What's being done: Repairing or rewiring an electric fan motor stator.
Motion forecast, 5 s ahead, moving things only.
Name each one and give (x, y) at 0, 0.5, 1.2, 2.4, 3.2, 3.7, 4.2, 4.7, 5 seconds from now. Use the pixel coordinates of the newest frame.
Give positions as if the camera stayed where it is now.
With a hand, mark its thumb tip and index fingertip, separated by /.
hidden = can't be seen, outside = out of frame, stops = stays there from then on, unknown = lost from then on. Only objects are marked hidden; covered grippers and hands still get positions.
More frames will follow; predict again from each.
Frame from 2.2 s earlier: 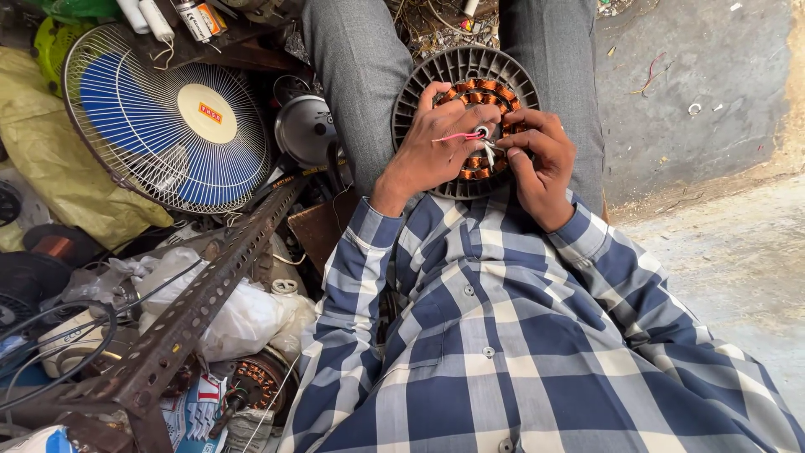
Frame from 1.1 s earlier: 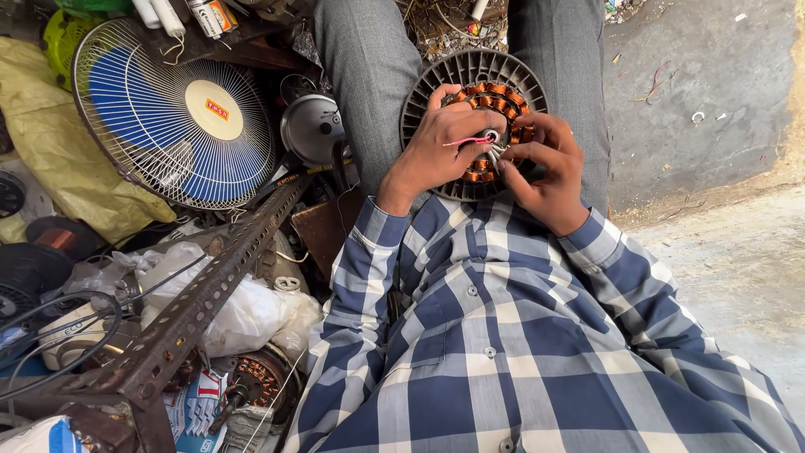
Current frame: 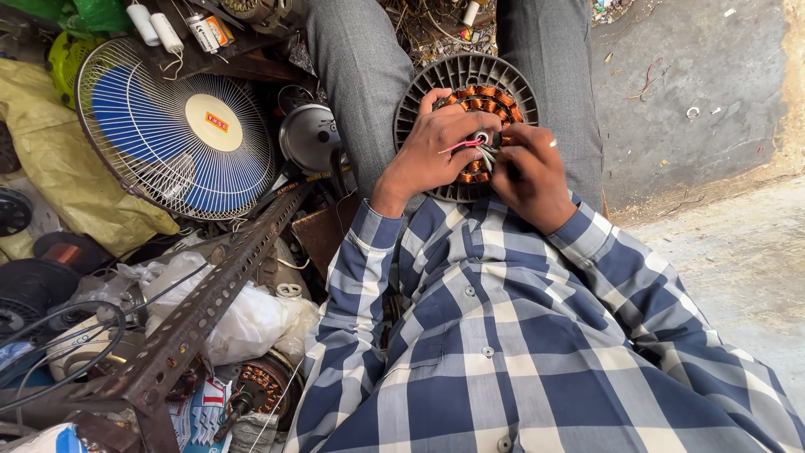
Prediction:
copper-wound fan stator on black ribbed base: (474, 131) (474, 132) (473, 129) (482, 142) (505, 120) (490, 126) (507, 148) stops
long white string: (277, 405) (277, 405) (277, 405) (277, 405) (277, 405) (277, 405) outside outside (46, 262)
left hand: (484, 154)/(500, 127) (497, 157)/(503, 130) (478, 141)/(495, 116) (468, 163)/(473, 140) (398, 170)/(391, 137) (320, 240)/(310, 237) (306, 262)/(304, 260) (225, 258)/(220, 256) (220, 257)/(205, 253)
right hand: (501, 164)/(503, 154) (514, 164)/(510, 153) (486, 154)/(495, 146) (467, 169)/(480, 153) (457, 168)/(465, 155) (442, 183)/(450, 164) (497, 86)/(509, 80) (308, 198)/(303, 203) (364, 91)/(363, 96)

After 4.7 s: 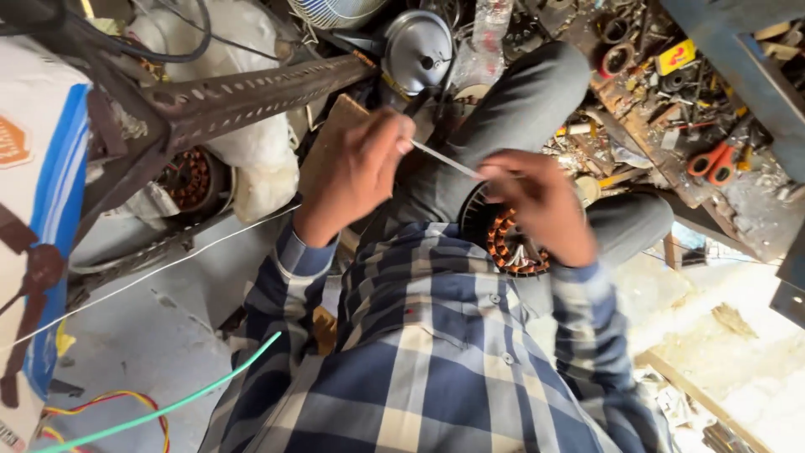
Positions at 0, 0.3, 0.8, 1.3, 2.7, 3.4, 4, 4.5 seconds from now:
orange-handled scissors: (717, 159) (717, 159) (717, 159) (771, 148) (486, 202) (517, 208) (528, 212) (511, 227)
long white string: (264, 223) (477, 115) (470, 168) (439, 154) (356, 209) (339, 226) (330, 219) (302, 267)
left hand: (402, 139)/(402, 134) (364, 106)/(361, 89) (496, 168)/(494, 171) (476, 142)/(472, 145) (471, 136)/(470, 154) (483, 150)/(459, 167) (468, 163)/(464, 155) (501, 148)/(472, 182)
right hand: (491, 177)/(480, 172) (607, 179)/(601, 178) (586, 171)/(589, 165) (751, 171)/(765, 160) (489, 231)/(467, 212) (525, 237)/(497, 236) (524, 243)/(489, 237) (484, 265)/(481, 223)

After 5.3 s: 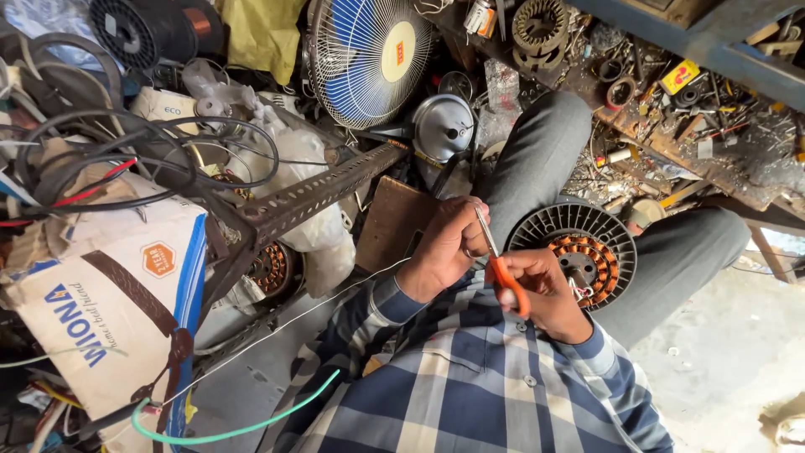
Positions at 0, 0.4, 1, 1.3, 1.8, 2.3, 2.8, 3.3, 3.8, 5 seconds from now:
copper-wound fan stator on black ribbed base: (576, 262) (576, 262) (576, 262) (576, 262) (576, 262) (576, 262) (576, 262) (576, 262) (576, 262) (603, 259)
orange-handled scissors: (498, 263) (652, 238) (740, 167) (727, 192) (750, 275) stops
long white string: (321, 303) (336, 314) (256, 334) (385, 267) stops
short piece of white string: hidden hidden hidden (380, 209) (464, 147) (446, 200) (588, 267) (588, 336) (581, 316) (604, 278)
left hand: (483, 208)/(462, 226) (441, 203)/(440, 203) (422, 152)/(421, 138) (418, 119)/(391, 75) (474, 153)/(453, 50) (472, 221)/(454, 143) (574, 328)/(589, 267) (574, 332)/(583, 284) (570, 304)/(559, 298) (584, 278)/(586, 260)
right hand: (499, 296)/(490, 285) (628, 263)/(631, 229) (721, 173)/(755, 166) (694, 192)/(712, 178) (452, 169)/(449, 176) (505, 187)/(531, 127) (595, 270)/(595, 262) (606, 327)/(607, 327) (604, 320)/(603, 318) (621, 277)/(626, 276)

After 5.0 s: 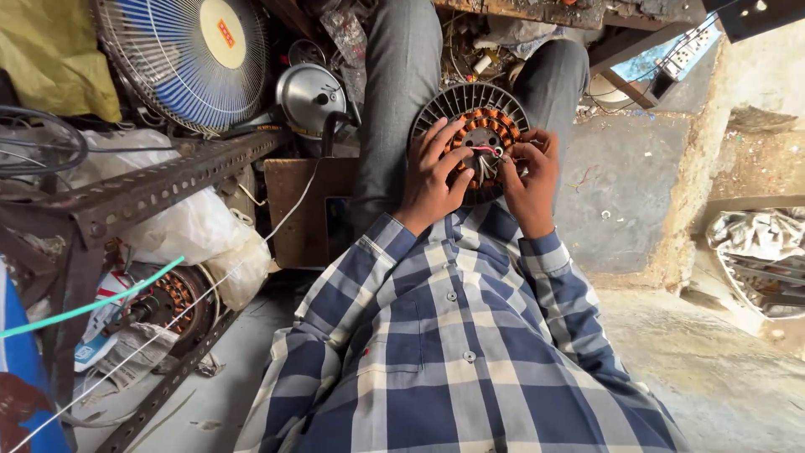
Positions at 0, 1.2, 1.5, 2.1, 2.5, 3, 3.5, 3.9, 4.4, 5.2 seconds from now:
copper-wound fan stator on black ribbed base: (478, 143) (466, 140) (464, 141) (462, 136) (462, 139) (459, 138) (464, 136) stops
left hand: (472, 169)/(467, 153) (469, 169)/(465, 158) (469, 171)/(465, 160) (470, 171)/(468, 162) (470, 171)/(468, 162) (471, 170)/(466, 164) (473, 161)/(461, 137) (465, 150)/(454, 120) (473, 159)/(464, 122) (470, 152)/(469, 121)
right hand: (506, 156)/(509, 154) (501, 162)/(506, 158) (499, 166)/(506, 161) (501, 163)/(506, 158) (494, 162)/(505, 156) stops

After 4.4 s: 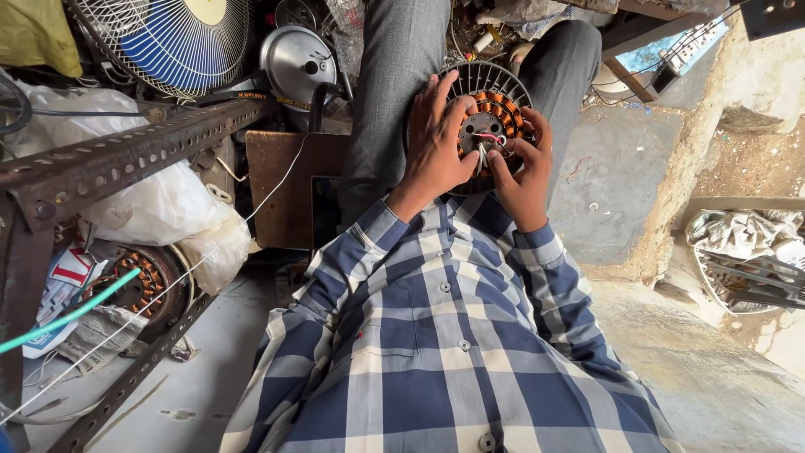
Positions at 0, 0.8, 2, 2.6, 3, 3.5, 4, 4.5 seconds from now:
left hand: (477, 150)/(471, 110) (474, 143)/(476, 110) (467, 134)/(467, 117) (464, 138)/(460, 119) (465, 139)/(462, 123) (465, 140)/(462, 123) (467, 140)/(464, 128) (469, 141)/(467, 131)
right hand: (491, 154)/(501, 151) (492, 153)/(503, 153) (483, 176)/(481, 162) (470, 185)/(482, 152) (468, 187)/(480, 158) (475, 183)/(485, 159) (462, 191)/(478, 152) (484, 177)/(484, 158)

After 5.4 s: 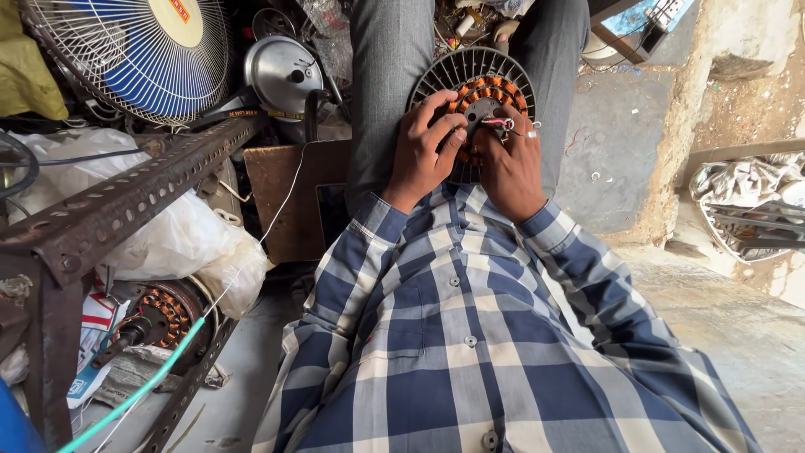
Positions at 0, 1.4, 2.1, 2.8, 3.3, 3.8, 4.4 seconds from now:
orange-handled scissors: hidden outside outside (531, 145) (510, 137) (490, 140) (481, 135)
right hand: (482, 149)/(480, 135) outside outside (542, 158)/(556, 156) (532, 151)/(544, 157) (525, 149)/(535, 163) (515, 151)/(526, 163)

